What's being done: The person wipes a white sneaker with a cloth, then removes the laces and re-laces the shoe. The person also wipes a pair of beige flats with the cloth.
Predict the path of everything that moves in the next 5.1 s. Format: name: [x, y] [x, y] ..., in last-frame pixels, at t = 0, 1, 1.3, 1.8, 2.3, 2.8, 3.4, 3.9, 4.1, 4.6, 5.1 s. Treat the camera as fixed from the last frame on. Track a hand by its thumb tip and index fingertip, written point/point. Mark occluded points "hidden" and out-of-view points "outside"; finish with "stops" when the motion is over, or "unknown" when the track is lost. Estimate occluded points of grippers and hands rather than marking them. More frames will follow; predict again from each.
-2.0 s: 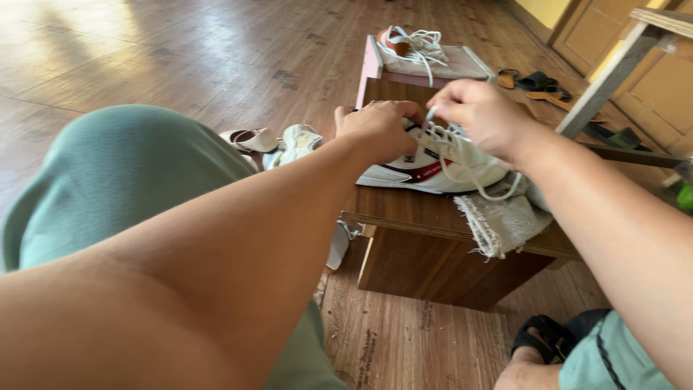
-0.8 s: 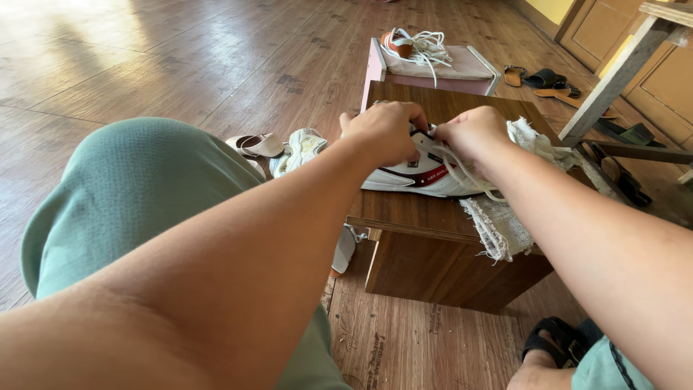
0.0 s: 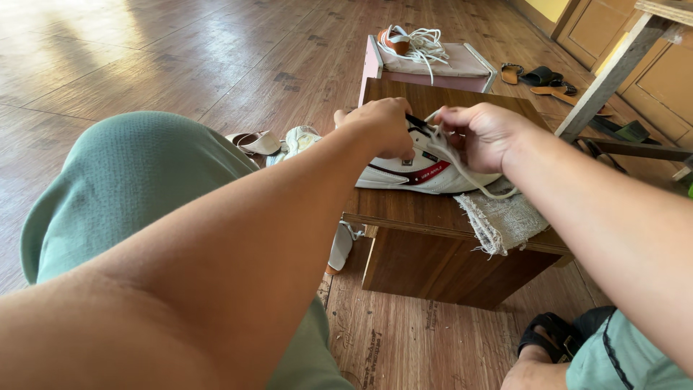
white shoelace: [443, 145] [451, 131] [458, 123] [462, 122] [451, 143] [450, 136] [445, 152] [441, 160] [440, 159] [443, 162] [444, 165]
left hand: [409, 158]/[407, 115] [408, 156]/[403, 119] [409, 158]/[404, 123] [409, 158]/[404, 121] [412, 160]/[408, 123] [410, 158]/[406, 119] [405, 156]/[406, 114] [401, 163]/[411, 142] [407, 156]/[413, 149] [427, 140]/[440, 140] [424, 154]/[437, 156]
right hand: [440, 111]/[436, 117] [522, 81]/[493, 94] [509, 41]/[491, 50] [566, 69]/[536, 78] [426, 126]/[428, 122] [453, 109]/[455, 99] [441, 147]/[440, 140] [445, 163]/[439, 147] [439, 160]/[440, 149] [441, 163]/[444, 152] [446, 167]/[447, 159]

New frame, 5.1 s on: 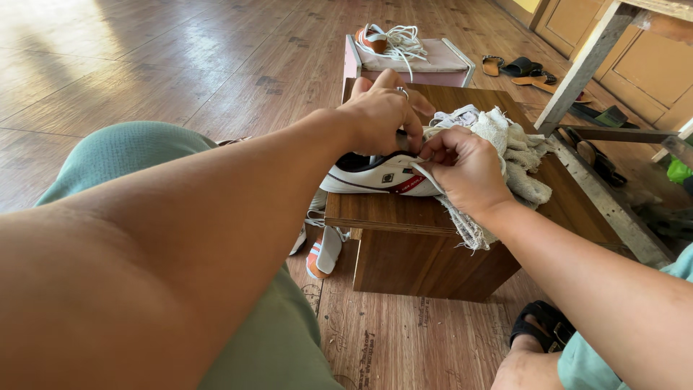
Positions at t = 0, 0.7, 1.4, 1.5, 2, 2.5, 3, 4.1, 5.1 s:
white shoelace: [420, 165] [410, 152] [408, 145] [409, 140] [408, 153] [392, 137] [403, 147] [400, 147] [398, 129]
left hand: [399, 154]/[412, 156] [399, 153]/[405, 143] [402, 142]/[403, 137] [402, 132]/[400, 126] [399, 150]/[393, 139] [371, 120]/[377, 112] [394, 130]/[391, 128] [394, 143]/[390, 132] [383, 113]/[372, 110]
right hand: [422, 166]/[423, 159] [414, 167]/[419, 156] [414, 166]/[416, 155] [413, 165]/[416, 154] [408, 166]/[409, 153] [408, 169]/[411, 160] stops

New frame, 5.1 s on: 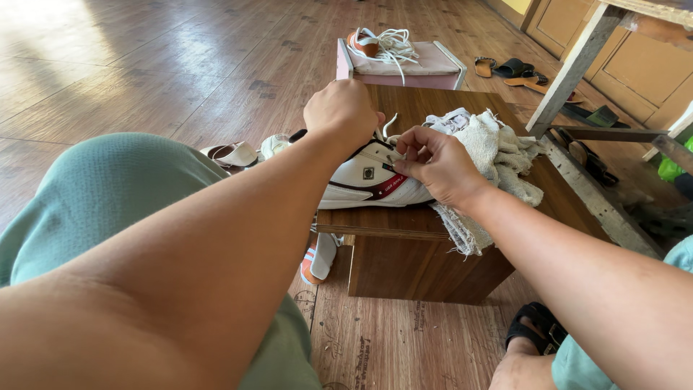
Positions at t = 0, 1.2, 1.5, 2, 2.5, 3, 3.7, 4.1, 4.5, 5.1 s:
white shoelace: [389, 132] [375, 108] [392, 144] [392, 148] [383, 159] [387, 166] [391, 176] [392, 158] [385, 169] [380, 193]
left hand: [374, 116]/[362, 114] [352, 73]/[330, 82] [377, 162]/[362, 145] [386, 178]/[373, 155] [358, 160]/[356, 143] [365, 193]/[373, 149] [372, 189]/[370, 145] [372, 187]/[370, 146] [367, 186]/[366, 146] [362, 187]/[366, 147]
right hand: [395, 172]/[402, 161] [391, 175]/[395, 162] [394, 172]/[397, 156] [398, 169]/[405, 161] [381, 167]/[381, 160] [367, 180]/[393, 164] [381, 165]/[379, 166] [399, 151]/[411, 178] [375, 172]/[378, 174] [373, 171]/[382, 168]

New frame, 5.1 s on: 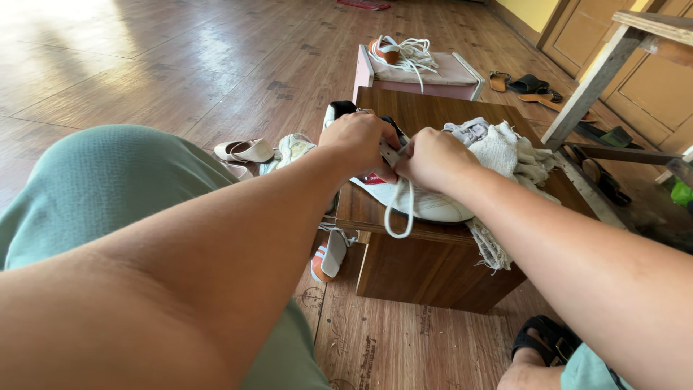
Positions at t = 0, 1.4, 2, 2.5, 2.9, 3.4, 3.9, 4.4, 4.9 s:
white shoelace: [403, 195] [399, 205] [417, 174] [416, 167] [415, 170] [416, 169] [420, 157] [426, 161] [423, 164]
left hand: [388, 187]/[394, 149] [387, 181]/[394, 144] [392, 183]/[390, 142] [392, 182]/[414, 111] [390, 186]/[402, 134] [391, 187]/[400, 138] stops
right hand: [398, 173]/[406, 171] [391, 183]/[405, 181] [423, 152]/[424, 151] [420, 151]/[423, 149] [418, 147]/[433, 147] [410, 150]/[421, 150] [444, 118]/[442, 133] [476, 124]/[467, 123] [430, 144]/[437, 143]

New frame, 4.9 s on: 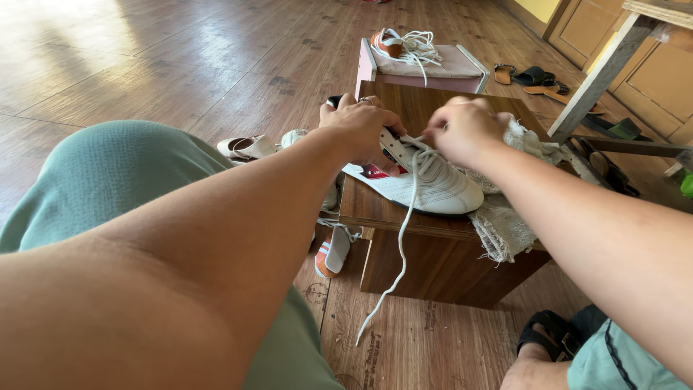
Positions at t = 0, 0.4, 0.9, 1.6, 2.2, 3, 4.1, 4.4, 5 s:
left hand: [395, 184]/[401, 136] [391, 184]/[398, 136] [389, 183]/[397, 138] [393, 181]/[400, 137] [405, 170]/[398, 134] [390, 167]/[371, 127] [409, 116]/[370, 103] [404, 126]/[375, 103] [408, 118]/[395, 123]
right hand: [430, 137]/[437, 136] [425, 142]/[429, 133] [446, 131]/[454, 127] [432, 135]/[432, 136] [420, 139]/[423, 139] [426, 137]/[433, 127] [437, 160]/[448, 158] [446, 142]/[445, 136] [419, 156]/[433, 153]

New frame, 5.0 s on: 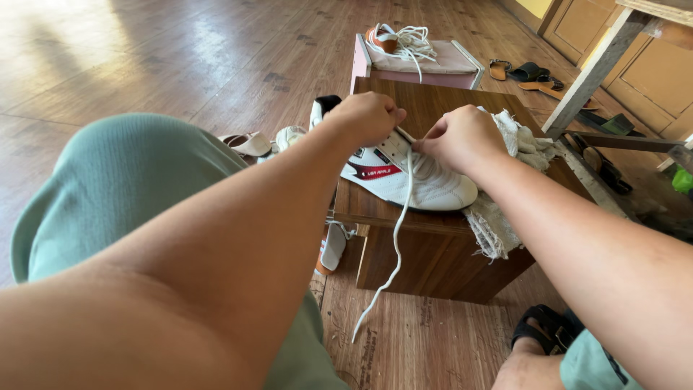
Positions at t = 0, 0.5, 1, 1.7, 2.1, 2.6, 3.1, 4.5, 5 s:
white shoelace: [415, 163] [416, 151] [414, 156] [416, 142] [435, 128] [440, 141] [434, 140] [455, 143] [415, 170]
left hand: [404, 113]/[391, 118] [397, 134]/[389, 124] [395, 135]/[387, 124] [392, 130]/[384, 120] [391, 136]/[383, 126] [390, 136]/[381, 125] [392, 136]/[384, 127] [389, 140]/[385, 129] [380, 161]/[374, 108]
right hand: [416, 151]/[430, 148] [426, 131]/[423, 137] [422, 140]/[422, 141] [461, 99]/[452, 106] [503, 66]/[485, 63] [498, 131]/[498, 137] [451, 116]/[453, 113] [453, 123]/[460, 108] [404, 170]/[407, 166]

